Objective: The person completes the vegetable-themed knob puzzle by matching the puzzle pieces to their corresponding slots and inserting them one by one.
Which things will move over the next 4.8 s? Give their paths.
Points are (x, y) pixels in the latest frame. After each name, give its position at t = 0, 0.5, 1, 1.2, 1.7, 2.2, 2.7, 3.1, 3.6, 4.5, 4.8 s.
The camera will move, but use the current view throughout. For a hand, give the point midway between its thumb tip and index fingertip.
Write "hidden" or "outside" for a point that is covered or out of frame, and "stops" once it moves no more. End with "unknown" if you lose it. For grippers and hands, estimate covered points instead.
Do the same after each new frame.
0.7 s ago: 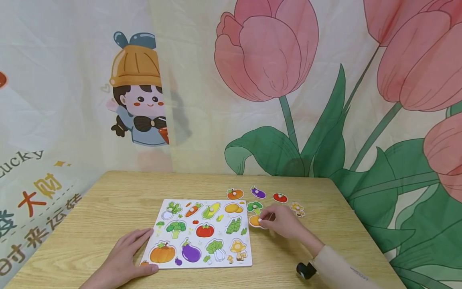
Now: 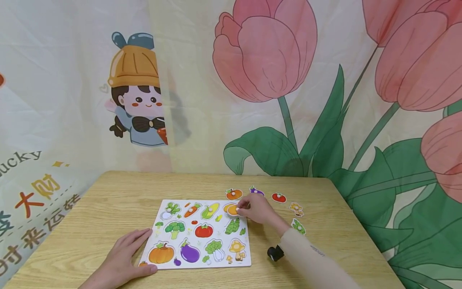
right hand: (225, 209) (220, 206) (219, 205) (220, 205) (220, 206) (220, 206) (220, 207) (224, 205) (243, 202) stops

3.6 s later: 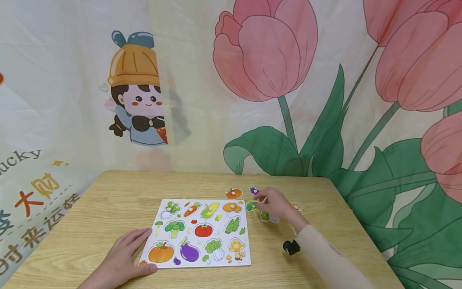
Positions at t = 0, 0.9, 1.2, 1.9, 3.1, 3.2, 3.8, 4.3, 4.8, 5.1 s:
green broccoli puzzle piece: (252, 206) (253, 207) (253, 207) (253, 207) (229, 218) (225, 219) (200, 225) (186, 228) (173, 229) (174, 228)
right hand: (242, 201) (243, 204) (242, 205) (241, 205) (219, 216) (216, 217) (192, 223) (179, 226) (168, 227) (169, 225)

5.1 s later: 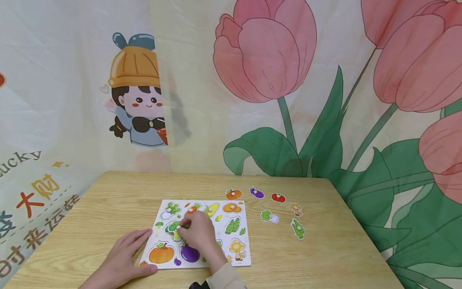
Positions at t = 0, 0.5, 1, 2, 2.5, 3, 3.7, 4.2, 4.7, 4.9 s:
right hand: (169, 226) (168, 226) (165, 226) (164, 225) (164, 225) (165, 224) (199, 215) (250, 198) (265, 192) (265, 193)

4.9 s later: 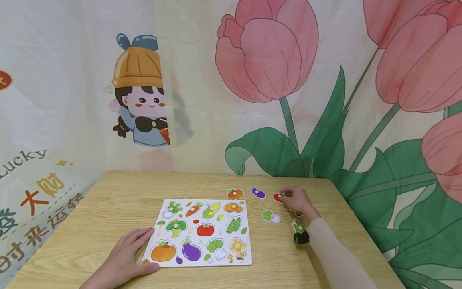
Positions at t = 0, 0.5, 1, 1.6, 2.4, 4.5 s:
red tomato puzzle piece: (279, 197) (279, 197) (279, 198) (273, 199) (253, 208) (204, 230)
right hand: (267, 193) (267, 195) (267, 195) (260, 196) (240, 205) (193, 226)

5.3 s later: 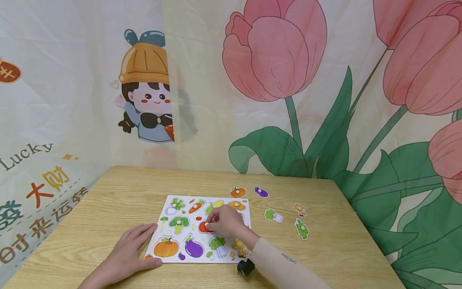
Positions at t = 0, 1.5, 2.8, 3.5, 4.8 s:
green pea pod puzzle piece: (302, 229) (302, 229) (302, 229) (301, 231) (255, 225)
right hand: (196, 223) (211, 216) (289, 225) (288, 228) (245, 222)

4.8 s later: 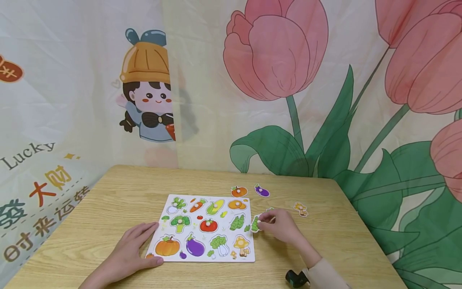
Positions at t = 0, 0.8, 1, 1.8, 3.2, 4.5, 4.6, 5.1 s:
green pea pod puzzle piece: (256, 224) (237, 223) stops
right hand: (246, 221) (227, 219) (226, 219) (225, 219) (230, 210) (226, 190) stops

